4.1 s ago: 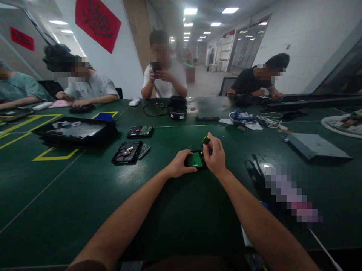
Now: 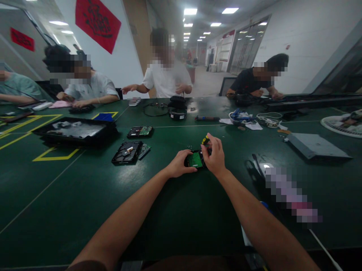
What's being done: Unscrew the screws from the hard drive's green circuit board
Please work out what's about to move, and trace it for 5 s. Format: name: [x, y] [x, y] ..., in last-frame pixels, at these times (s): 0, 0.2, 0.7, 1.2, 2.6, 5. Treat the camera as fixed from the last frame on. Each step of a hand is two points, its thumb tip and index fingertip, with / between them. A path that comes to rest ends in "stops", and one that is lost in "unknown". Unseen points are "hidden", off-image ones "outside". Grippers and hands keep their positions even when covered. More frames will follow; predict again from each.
right hand: [204, 147]/[208, 133] [205, 146]/[209, 133] [204, 147]/[208, 133] [205, 146]/[208, 133] [204, 137]/[202, 135] unknown

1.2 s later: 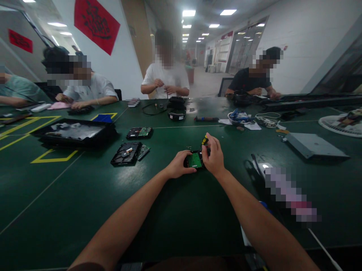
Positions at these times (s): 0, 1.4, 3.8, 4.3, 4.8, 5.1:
yellow and black screwdriver: [204, 143] [205, 142] hidden hidden [263, 116] [215, 121]
right hand: [204, 147]/[207, 133] [203, 138]/[201, 136] unknown

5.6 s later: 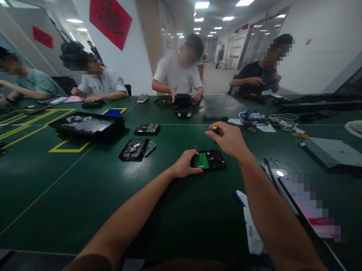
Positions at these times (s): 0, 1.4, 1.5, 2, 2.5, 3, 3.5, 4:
yellow and black screwdriver: [214, 130] [212, 136] [212, 136] [212, 136] [212, 136] [210, 137] [208, 137] [207, 139]
right hand: [207, 132]/[210, 130] [206, 134]/[207, 135] [206, 133]/[208, 134] [206, 134]/[208, 134] [206, 134]/[206, 135] [205, 136]/[203, 132] [206, 137]/[204, 132] [210, 138]/[201, 130]

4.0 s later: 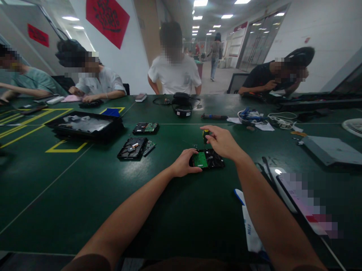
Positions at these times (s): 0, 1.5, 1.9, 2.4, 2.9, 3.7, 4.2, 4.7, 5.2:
right hand: [208, 136]/[199, 129] [206, 132]/[204, 134] [206, 130]/[202, 135] [205, 132]/[205, 136] [206, 132]/[206, 135] [207, 129]/[203, 132] [207, 130]/[204, 133] [204, 132]/[206, 133] [206, 129]/[205, 132]

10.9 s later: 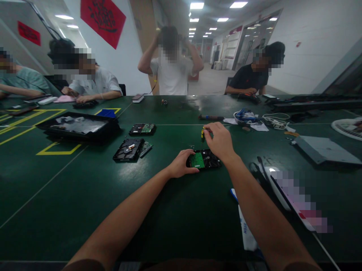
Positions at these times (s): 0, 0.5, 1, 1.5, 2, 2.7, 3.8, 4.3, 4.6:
right hand: [206, 130]/[204, 129] [205, 131]/[204, 130] [203, 130]/[206, 131] [199, 134]/[199, 131] [203, 135]/[198, 132] [205, 134]/[202, 129] [205, 132]/[205, 129] stops

